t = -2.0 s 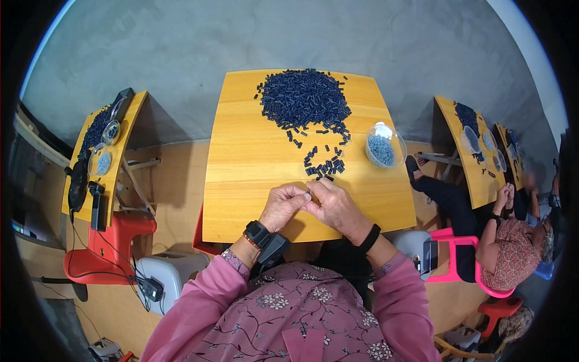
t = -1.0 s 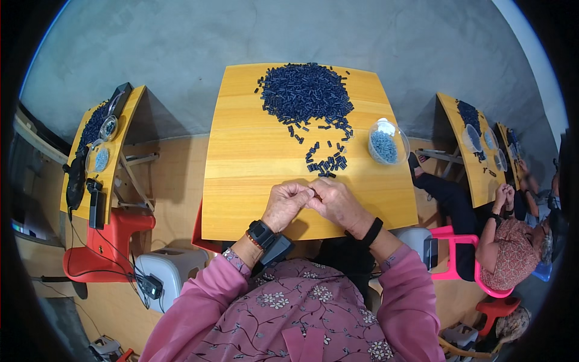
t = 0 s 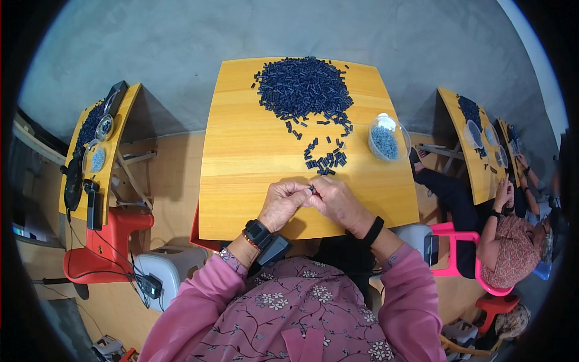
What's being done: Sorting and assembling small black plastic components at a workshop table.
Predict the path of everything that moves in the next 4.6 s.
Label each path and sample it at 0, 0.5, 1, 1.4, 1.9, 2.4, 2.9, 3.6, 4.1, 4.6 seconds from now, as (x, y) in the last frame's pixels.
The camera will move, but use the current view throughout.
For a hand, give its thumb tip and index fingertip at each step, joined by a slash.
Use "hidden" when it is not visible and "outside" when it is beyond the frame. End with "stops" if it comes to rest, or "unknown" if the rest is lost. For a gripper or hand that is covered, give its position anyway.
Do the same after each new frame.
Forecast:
small black plastic tube: (311, 189) (308, 189) (305, 189) (272, 193) (169, 202) hidden hidden hidden hidden hidden
small black plastic tube: hidden hidden hidden hidden hidden (331, 172) (319, 192) (307, 190) stops
left hand: (307, 191)/(311, 192) (309, 189)/(312, 196) (301, 191)/(304, 193) (268, 197)/(272, 195) (174, 204)/(170, 204) (180, 197)/(173, 193) (300, 194)/(302, 189) (303, 189)/(308, 186) stops
right hand: (306, 200)/(315, 190) (309, 202)/(317, 194) (306, 204)/(310, 192) (334, 193)/(336, 187) (333, 192)/(334, 186) (334, 176)/(336, 170) (328, 194)/(332, 192) (350, 150)/(347, 147) (350, 146)/(350, 147) (352, 148)/(351, 145)

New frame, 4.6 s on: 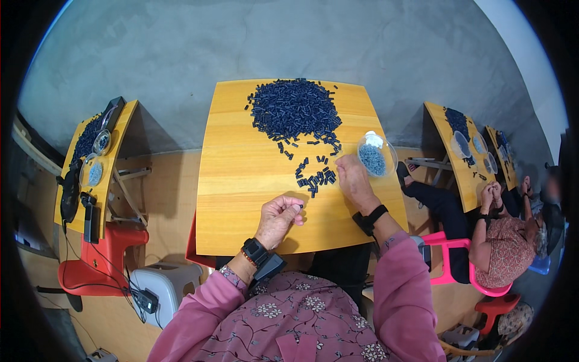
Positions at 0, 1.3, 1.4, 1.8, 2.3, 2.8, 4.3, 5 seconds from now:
right hand: (342, 166)/(341, 163) (312, 206)/(310, 199) (313, 205)/(310, 198) (311, 202)/(307, 198) (349, 186)/(348, 183) (341, 191)/(342, 187) (344, 176)/(343, 168) (340, 171)/(340, 171)

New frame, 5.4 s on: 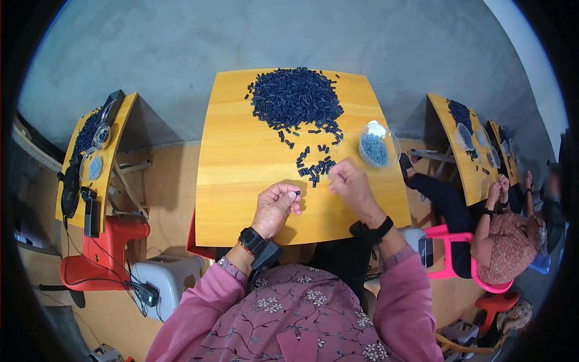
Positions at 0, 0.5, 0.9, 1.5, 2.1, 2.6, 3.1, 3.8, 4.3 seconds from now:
right hand: (334, 177)/(334, 178) (307, 192)/(306, 194) (306, 193)/(304, 190) (308, 200)/(304, 192) (309, 207)/(305, 200) (323, 197)/(319, 191) (327, 164)/(325, 157) (310, 158)/(307, 157) (313, 156)/(308, 154)

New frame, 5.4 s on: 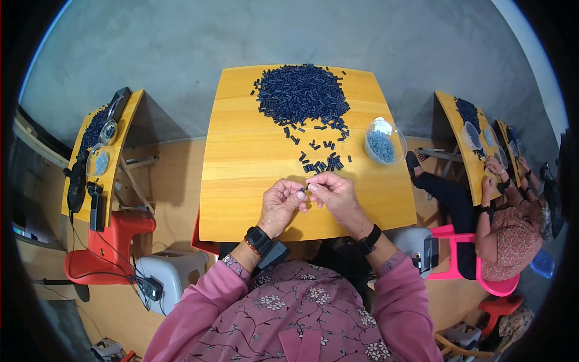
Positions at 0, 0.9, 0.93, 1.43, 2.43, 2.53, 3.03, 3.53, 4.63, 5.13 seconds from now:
small black plastic tube: (305, 188) (305, 189) (305, 189) (304, 191) (308, 192) (308, 192) (309, 193) (310, 194) (299, 190) (188, 192)
left hand: (301, 193)/(301, 188) (303, 192)/(303, 190) (304, 192)/(303, 190) (303, 193)/(303, 191) (303, 191)/(305, 194) (304, 192)/(306, 195) (304, 193)/(306, 197) (305, 196)/(308, 198) (293, 190)/(299, 190) (189, 195)/(186, 193)
right hand: (313, 186)/(309, 184) (312, 186)/(308, 184) (312, 185)/(308, 184) (309, 188)/(307, 188) (306, 200)/(312, 193) (307, 201)/(311, 191) (303, 204)/(313, 197) (304, 205)/(313, 197) (309, 206)/(312, 191) (330, 199)/(328, 193)

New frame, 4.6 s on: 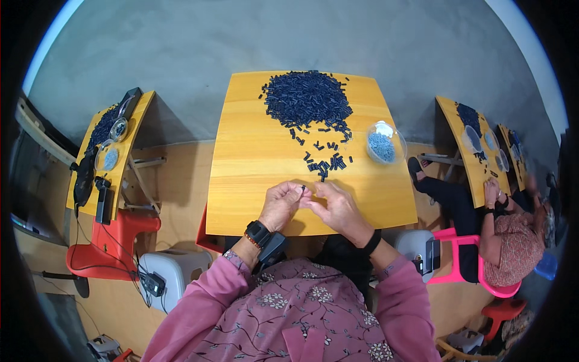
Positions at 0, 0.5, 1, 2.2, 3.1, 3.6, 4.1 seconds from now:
small black plastic tube: (303, 187) (196, 186) hidden hidden hidden hidden hidden
small black plastic tube: hidden hidden hidden hidden (296, 150) (313, 169) (309, 181)
left hand: (298, 187)/(304, 188) (197, 188)/(194, 187) (183, 208)/(177, 206) (295, 157)/(295, 155) (294, 150)/(295, 145) (305, 166)/(311, 163) (304, 177)/(306, 174)
right hand: (312, 202)/(316, 188) (333, 197)/(331, 192) (331, 194)/(329, 193) (350, 156)/(348, 154) (357, 194)/(355, 191) (353, 191)/(352, 186) (324, 185)/(323, 179)

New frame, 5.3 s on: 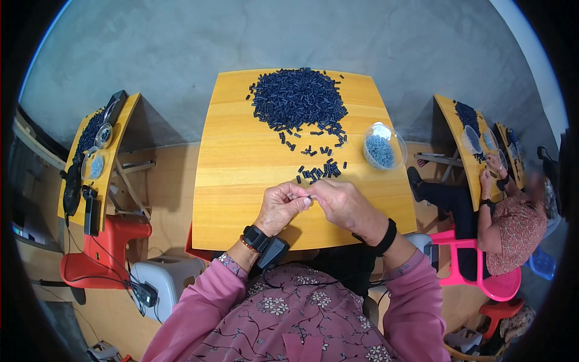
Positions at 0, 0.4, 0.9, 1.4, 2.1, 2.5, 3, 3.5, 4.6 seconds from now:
right hand: (319, 199)/(320, 196) (318, 195)/(316, 192) (318, 197)/(313, 196) (319, 199)/(314, 191) (317, 197)/(313, 189) (318, 204)/(313, 198) (313, 197)/(308, 191) (321, 158)/(318, 154) (313, 161)/(313, 161)

